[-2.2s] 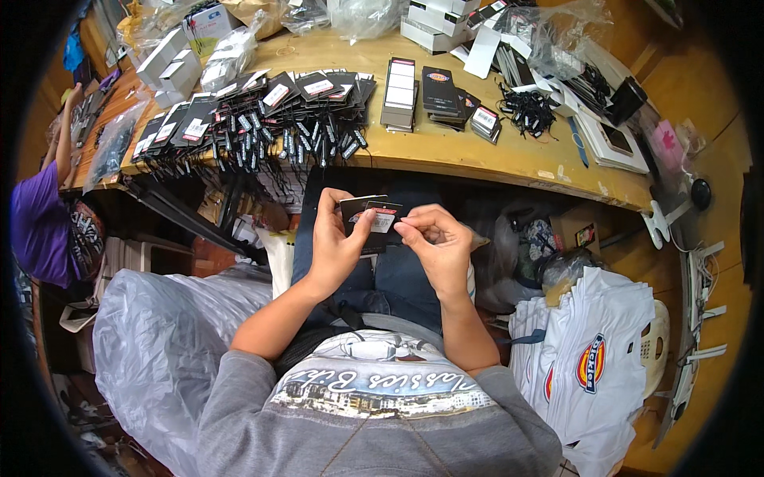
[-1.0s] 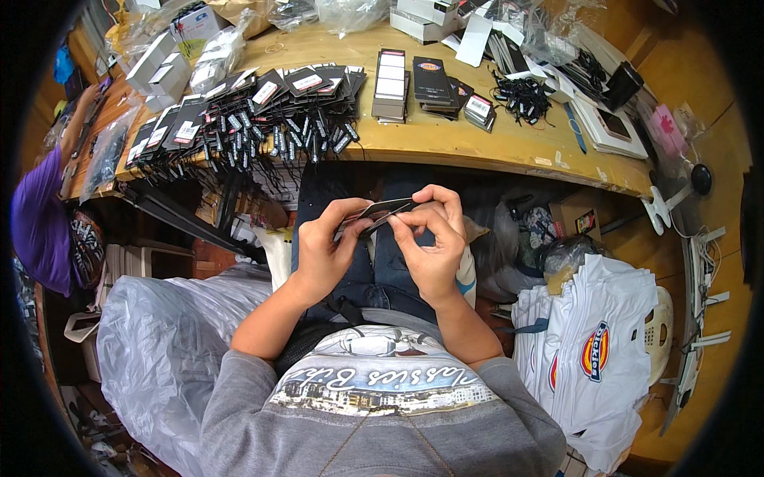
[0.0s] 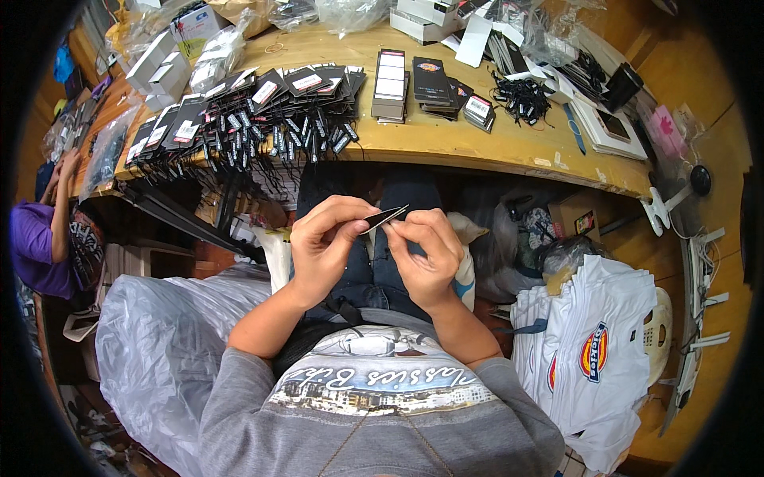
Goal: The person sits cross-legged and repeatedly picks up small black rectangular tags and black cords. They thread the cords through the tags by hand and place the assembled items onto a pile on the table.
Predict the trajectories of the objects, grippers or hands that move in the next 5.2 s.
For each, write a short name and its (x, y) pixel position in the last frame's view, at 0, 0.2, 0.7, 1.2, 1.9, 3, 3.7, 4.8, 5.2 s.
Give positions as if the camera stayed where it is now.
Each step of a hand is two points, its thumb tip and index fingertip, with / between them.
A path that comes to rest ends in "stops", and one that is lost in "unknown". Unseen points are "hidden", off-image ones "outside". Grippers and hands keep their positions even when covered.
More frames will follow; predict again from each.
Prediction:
bundle of black hang tags: (384, 218) (388, 221) (367, 238) (380, 235) (377, 243) (410, 188) (372, 210) (161, 122) (161, 122)
black cord with plastic seal: hidden hidden hidden (402, 228) (400, 224) (424, 168) (363, 243) hidden hidden
left hand: (364, 223)/(371, 212) (367, 232)/(377, 223) (365, 227)/(364, 225) (319, 190)/(322, 187) (388, 225)/(383, 210) (403, 170)/(421, 171) (369, 217)/(379, 221) (138, 114)/(125, 113) (352, 62)/(348, 32)
right hand: (391, 226)/(399, 226) (390, 232)/(400, 230) (378, 236)/(387, 229) (403, 232)/(394, 221) (412, 228)/(411, 215) (425, 172)/(430, 174) (364, 282)/(363, 275) (458, 344)/(455, 334) (366, 194)/(328, 114)

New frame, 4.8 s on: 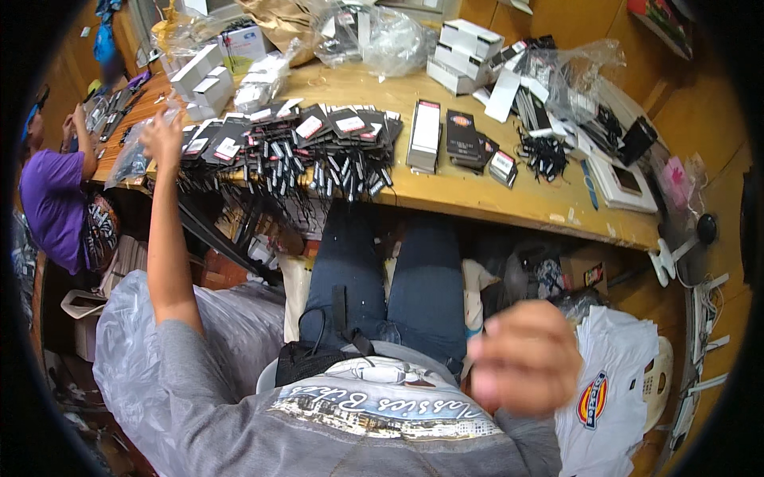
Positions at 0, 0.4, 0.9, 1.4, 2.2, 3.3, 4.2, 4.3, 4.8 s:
bundle of black hang tags: hidden hidden (448, 131) (461, 117) (438, 201) (448, 251) (466, 269) (471, 278) (436, 295)
black cord with plastic seal: hidden hidden hidden hidden hidden (542, 131) (524, 199) (495, 223) (489, 247)
left hand: (171, 128)/(158, 124) (384, 112)/(381, 81) (410, 135)/(413, 92) (416, 78)/(410, 55) (434, 187)/(429, 174) (442, 232)/(445, 218) (459, 250)/(465, 235) (468, 257)/(476, 245) (432, 274)/(436, 262)
right hand: (469, 372)/(468, 362) (419, 252)/(406, 199) (452, 140)/(451, 109) (470, 94)/(475, 83) (501, 156)/(507, 149) (549, 125)/(547, 117) (534, 185)/(515, 172) (506, 209)/(488, 195) (547, 207)/(546, 185)

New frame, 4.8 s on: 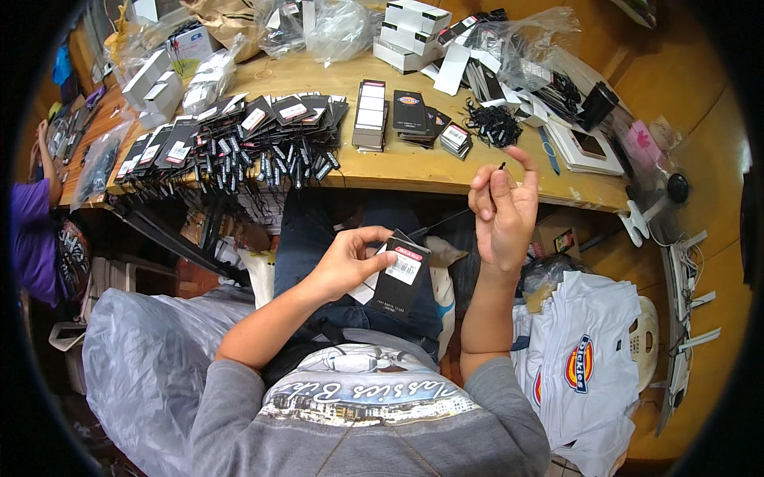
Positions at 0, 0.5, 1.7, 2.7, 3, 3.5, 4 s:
bundle of black hang tags: (399, 274) (365, 232) (363, 237) (384, 232) (389, 234) (377, 237) (383, 242)
black cord with plastic seal: (448, 219) (393, 262) (387, 268) (389, 262) (384, 259) hidden hidden
left hand: (392, 253)/(396, 241) (364, 220)/(355, 202) (367, 243)/(374, 229) (364, 242)/(376, 222) (361, 244)/(380, 225) (362, 235)/(367, 223) (367, 248)/(377, 238)
right hand: (506, 174)/(504, 153) (394, 239)/(396, 234) (390, 237)/(396, 234) (395, 240)/(405, 234) (396, 238)/(403, 234) (387, 246)/(397, 241) (388, 247)/(398, 242)

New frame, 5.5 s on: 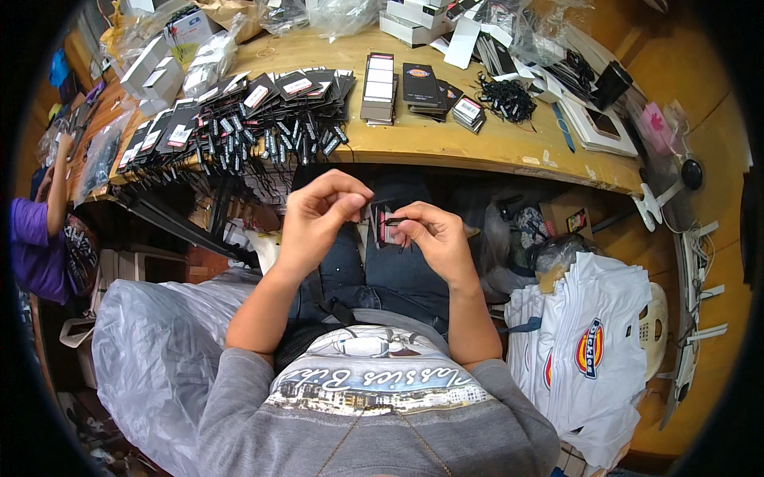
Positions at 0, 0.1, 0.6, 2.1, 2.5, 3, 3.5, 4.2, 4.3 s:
bundle of black hang tags: (386, 227) (388, 230) (375, 236) (407, 210) (396, 193) (380, 207) (63, 170) (145, 127) (145, 127)
black cord with plastic seal: (392, 222) (391, 221) (392, 220) (420, 169) (416, 166) (365, 278) hidden hidden hidden
left hand: (359, 197)/(365, 195) (363, 201)/(371, 195) (379, 218)/(376, 199) (392, 169)/(413, 173) (376, 177)/(397, 200) (362, 226)/(377, 225) (89, 166)/(90, 160) (135, 102)/(124, 99) (162, 78)/(155, 72)
right hand: (398, 224)/(394, 216) (400, 224)/(395, 219) (405, 225)/(401, 220) (425, 169)/(421, 180) (426, 162)/(413, 185) (377, 301)/(387, 296) (400, 283)/(397, 269) (483, 166)/(478, 160) (497, 139)/(491, 133)

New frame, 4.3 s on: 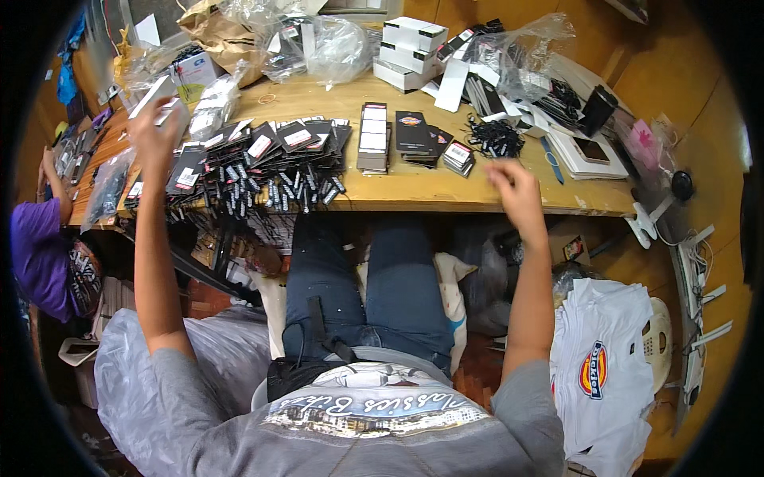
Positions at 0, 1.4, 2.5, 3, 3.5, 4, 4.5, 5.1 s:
bundle of black hang tags: (412, 131) (405, 127) (409, 223) (405, 229) (415, 223) (374, 259) (388, 276) (369, 243)
black cord with plastic seal: hidden hidden hidden (509, 76) (495, 125) (425, 219) (441, 234) (389, 277)
left hand: (168, 120)/(161, 112) (400, 100)/(400, 99) (413, 203)/(416, 195) (407, 209)/(414, 202) (411, 219)/(422, 206) (374, 254)/(380, 241) (390, 265)/(396, 256) (374, 237)/(357, 222)
right hand: (485, 182)/(480, 175) (450, 137)/(461, 128) (474, 138)/(472, 131) (511, 66)/(508, 69) (476, 152)/(482, 142) (485, 215)/(482, 211) (509, 203)/(503, 201) (407, 244)/(409, 238)

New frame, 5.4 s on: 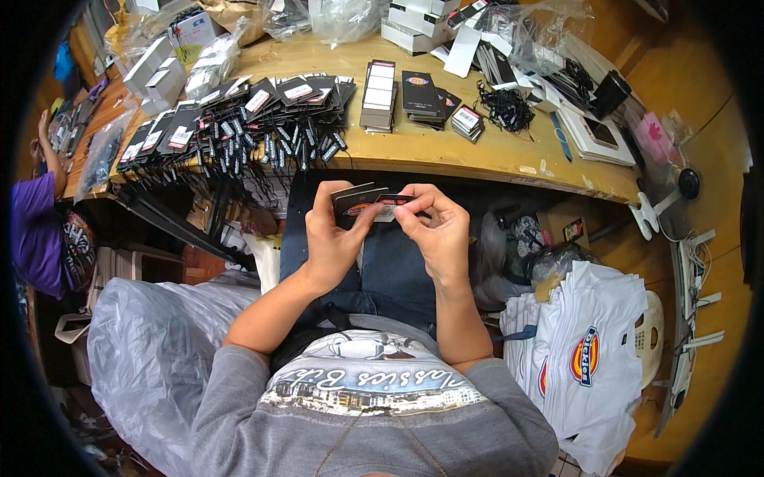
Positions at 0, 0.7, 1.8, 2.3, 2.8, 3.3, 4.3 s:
bundle of black hang tags: (370, 202) (376, 215) (381, 208) (380, 217) (369, 216) (382, 215) (366, 239)
left hand: (376, 205)/(355, 191) (371, 220)/(376, 205) (352, 220)/(369, 199) (357, 232)/(377, 211) (355, 212)/(367, 198) (361, 221)/(375, 203) (361, 234)/(366, 225)
right hand: (397, 212)/(402, 210) (392, 208)/(393, 210) (393, 212)/(401, 209) (392, 210)/(401, 211) (394, 215)/(405, 214) (385, 218)/(400, 215) (369, 243)/(383, 236)

